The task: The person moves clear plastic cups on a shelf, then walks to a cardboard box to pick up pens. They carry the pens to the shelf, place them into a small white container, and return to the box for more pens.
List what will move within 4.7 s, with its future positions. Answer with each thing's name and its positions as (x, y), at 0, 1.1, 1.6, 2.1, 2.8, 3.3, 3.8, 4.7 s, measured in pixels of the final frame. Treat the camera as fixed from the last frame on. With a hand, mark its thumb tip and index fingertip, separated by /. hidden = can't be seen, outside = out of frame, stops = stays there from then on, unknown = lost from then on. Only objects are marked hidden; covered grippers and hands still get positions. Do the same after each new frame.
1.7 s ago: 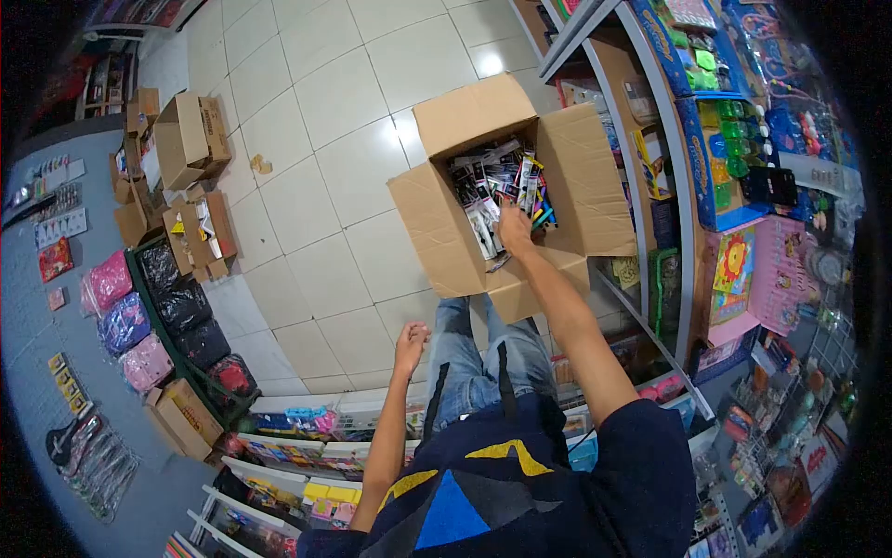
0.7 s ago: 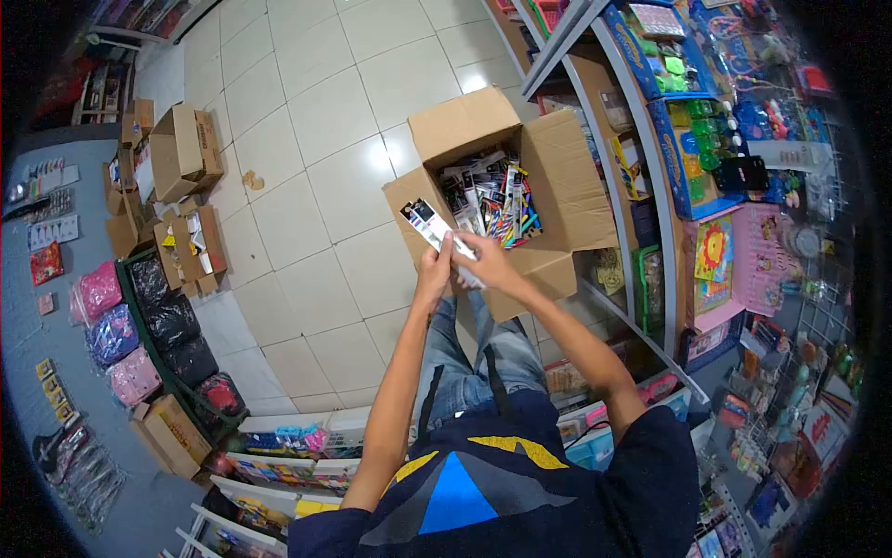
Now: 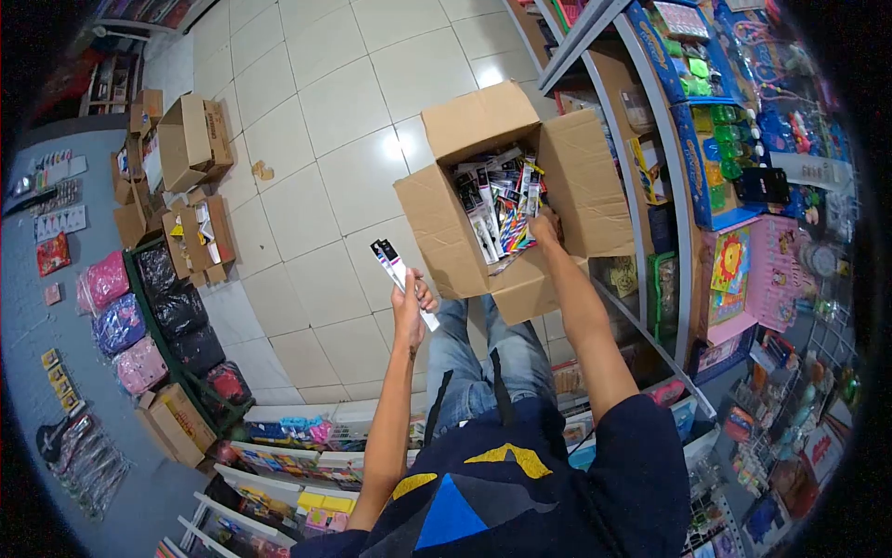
bunch of white and black pen packs: (403, 282) (406, 272) (393, 292) (394, 289) (394, 269) (499, 300) (564, 452) outside
white and black pen pack: hidden hidden (484, 201) (484, 206) (528, 206) (534, 310) (549, 454) outside
left hand: (408, 272)/(419, 278) (415, 257)/(419, 268) (402, 279)/(408, 282) (405, 280)/(411, 284) (407, 261)/(416, 265) (515, 323)/(517, 318) (545, 467)/(538, 459) outside
right hand: (527, 218)/(536, 214) (477, 239)/(481, 237) (477, 235)/(486, 225) (476, 239)/(484, 231) (521, 215)/(517, 203) (507, 346)/(510, 327) (527, 465)/(526, 459) outside

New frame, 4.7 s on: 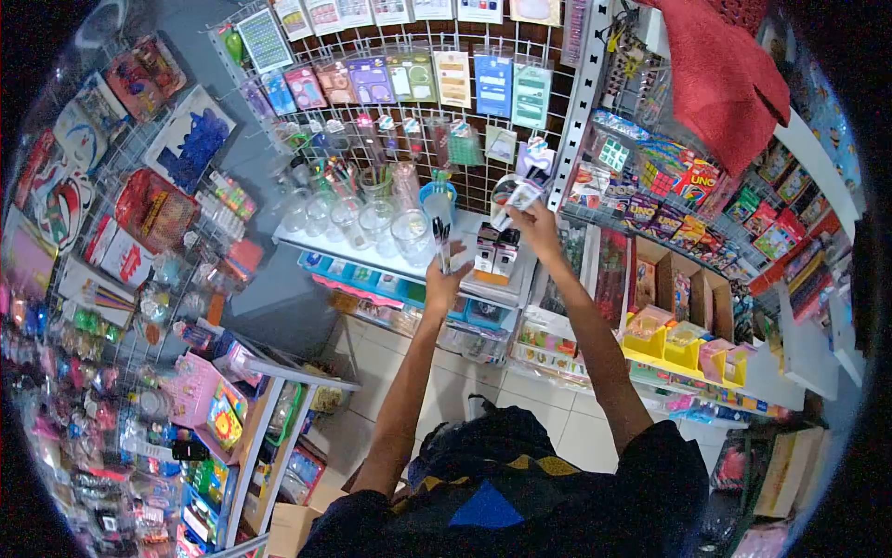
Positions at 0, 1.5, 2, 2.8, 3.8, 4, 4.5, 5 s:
bunch of white and black pen packs: (443, 247) (470, 237) (450, 189) (491, 212) (491, 241) stops
white and black pen pack: (519, 199) (495, 240) (508, 253) stops
left hand: (470, 263)/(460, 247) (482, 242)/(481, 237) (463, 182)/(466, 207) (502, 202)/(497, 225) (493, 256)/(497, 219) (489, 259)/(495, 219) (429, 305)/(426, 291) (382, 490)/(383, 490)
right hand: (509, 211)/(509, 201) (487, 231)/(498, 210) (492, 255)/(497, 231) (494, 258)/(502, 233) (497, 255)/(505, 218) (507, 265)/(523, 225) (521, 342)/(524, 333) (543, 417)/(545, 417)

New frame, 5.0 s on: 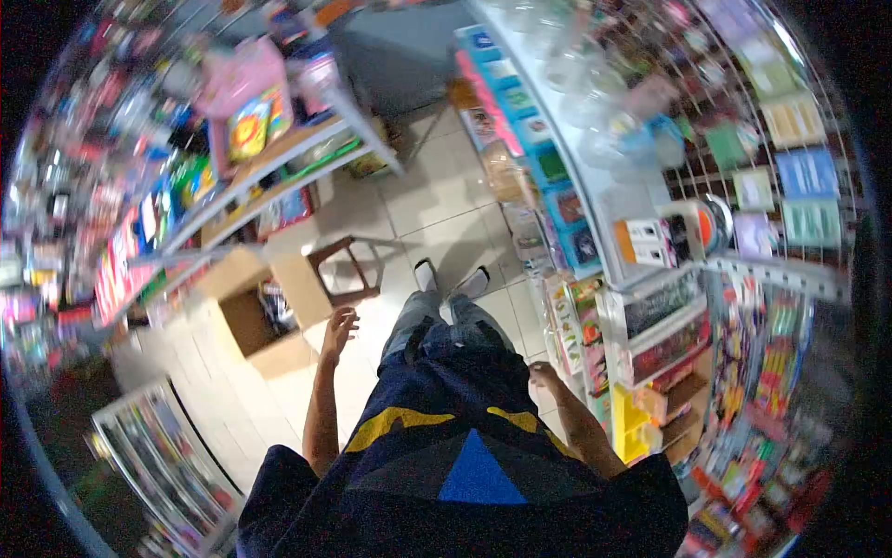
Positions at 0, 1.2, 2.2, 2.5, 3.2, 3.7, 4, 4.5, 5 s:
long white pen pack with black top: hidden hidden (292, 318) (290, 322) (249, 344) (262, 380) (277, 387) (283, 380) (277, 379)
left hand: (353, 314)/(353, 311) (263, 358)/(279, 354) (270, 345)/(279, 351) (269, 345)/(278, 351) (244, 349)/(253, 343) (261, 381)/(264, 377) (276, 389)/(280, 385) (282, 381)/(288, 378) (276, 380)/(281, 376)
right hand: (524, 368)/(524, 368) (285, 329)/(288, 326) (304, 326)/(304, 318) (301, 322)/(301, 319) (255, 339)/(258, 336) (292, 315)/(293, 309) (298, 321)/(296, 311) (303, 325)/(303, 316) (304, 324)/(307, 316)

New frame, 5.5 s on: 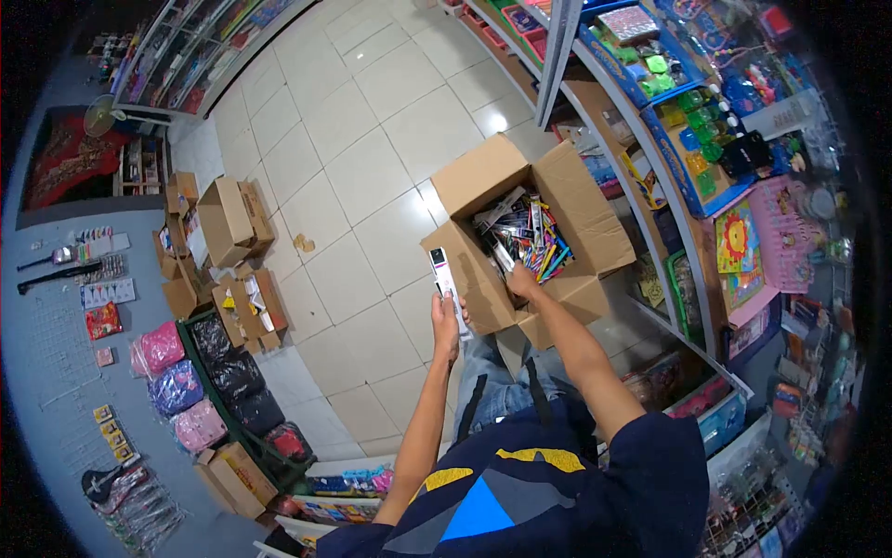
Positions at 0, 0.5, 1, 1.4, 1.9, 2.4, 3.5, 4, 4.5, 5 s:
long white pen pack with black top: (449, 292) (462, 256) (565, 302) (615, 416) (593, 535) outside stops
white and black pen packs: (503, 258) (542, 256) (562, 360) (590, 461) (574, 554) outside outside outside outside outside
left hand: (448, 295)/(455, 299) (474, 256)/(479, 257) (570, 337)/(561, 335) (597, 437)/(592, 429) (573, 539)/(573, 533) outside stops
right hand: (504, 273)/(511, 271) (547, 257)/(531, 261) (542, 347)/(535, 343) (571, 434)/(579, 429) (559, 521)/(563, 519) outside outside outside outside outside

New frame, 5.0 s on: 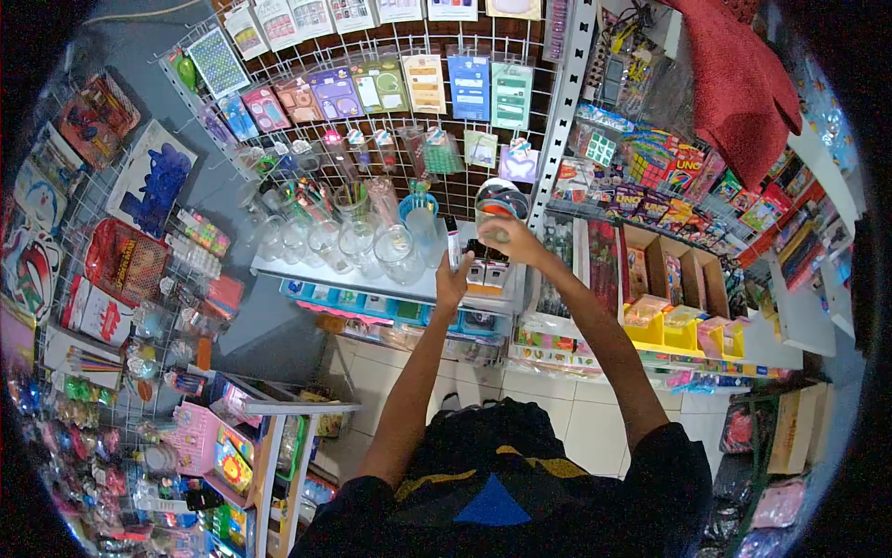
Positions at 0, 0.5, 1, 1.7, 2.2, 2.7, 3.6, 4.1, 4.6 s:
long white pen pack with black top: (453, 246) (459, 241) (507, 231) (543, 209) (547, 215) (522, 222) (507, 238) (502, 251) (501, 254)
left hand: (471, 255)/(465, 252) (476, 252)/(472, 272) (513, 263)/(509, 253) (492, 239)/(490, 225) (502, 250)/(501, 238) (496, 245)/(497, 238) (503, 250)/(501, 240) (499, 251)/(500, 238) (483, 264)/(489, 235)
right hand: (481, 243)/(482, 234) (487, 244)/(486, 236) (502, 244)/(503, 241) (527, 223)/(526, 223) (528, 232)/(526, 229) (512, 241)/(517, 238) (501, 256)/(506, 245) (500, 257)/(510, 251) (504, 259)/(510, 253)

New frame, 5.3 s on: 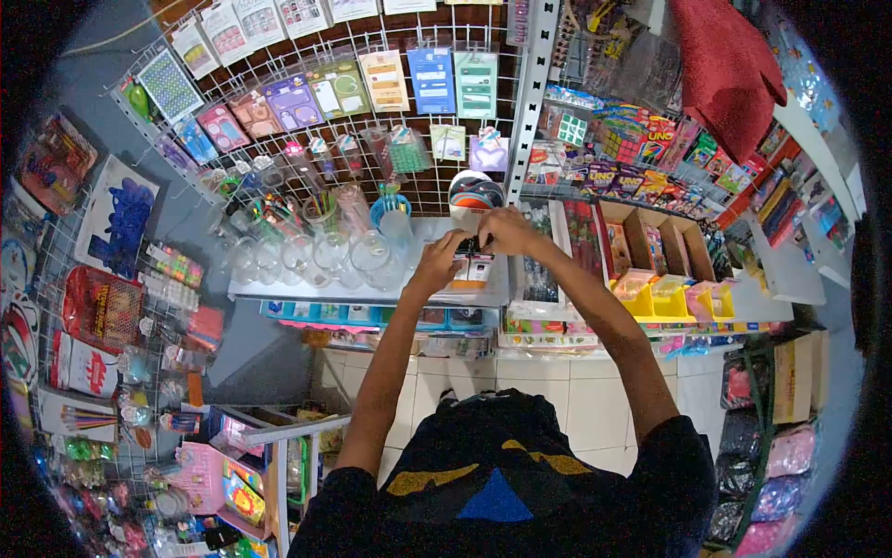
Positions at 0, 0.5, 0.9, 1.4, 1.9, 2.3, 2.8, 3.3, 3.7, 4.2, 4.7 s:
left hand: (463, 265)/(470, 236) (465, 266)/(467, 232) (459, 266)/(467, 229) (446, 440)/(421, 427) (479, 547)/(474, 549) (549, 546)/(544, 547) outside outside outside stops
right hand: (491, 255)/(487, 247) (482, 269)/(480, 229) (474, 279)/(477, 232) (467, 351)/(462, 332) (542, 391)/(545, 392) (443, 437)/(446, 436) (459, 540)/(459, 538) outside outside outside outside

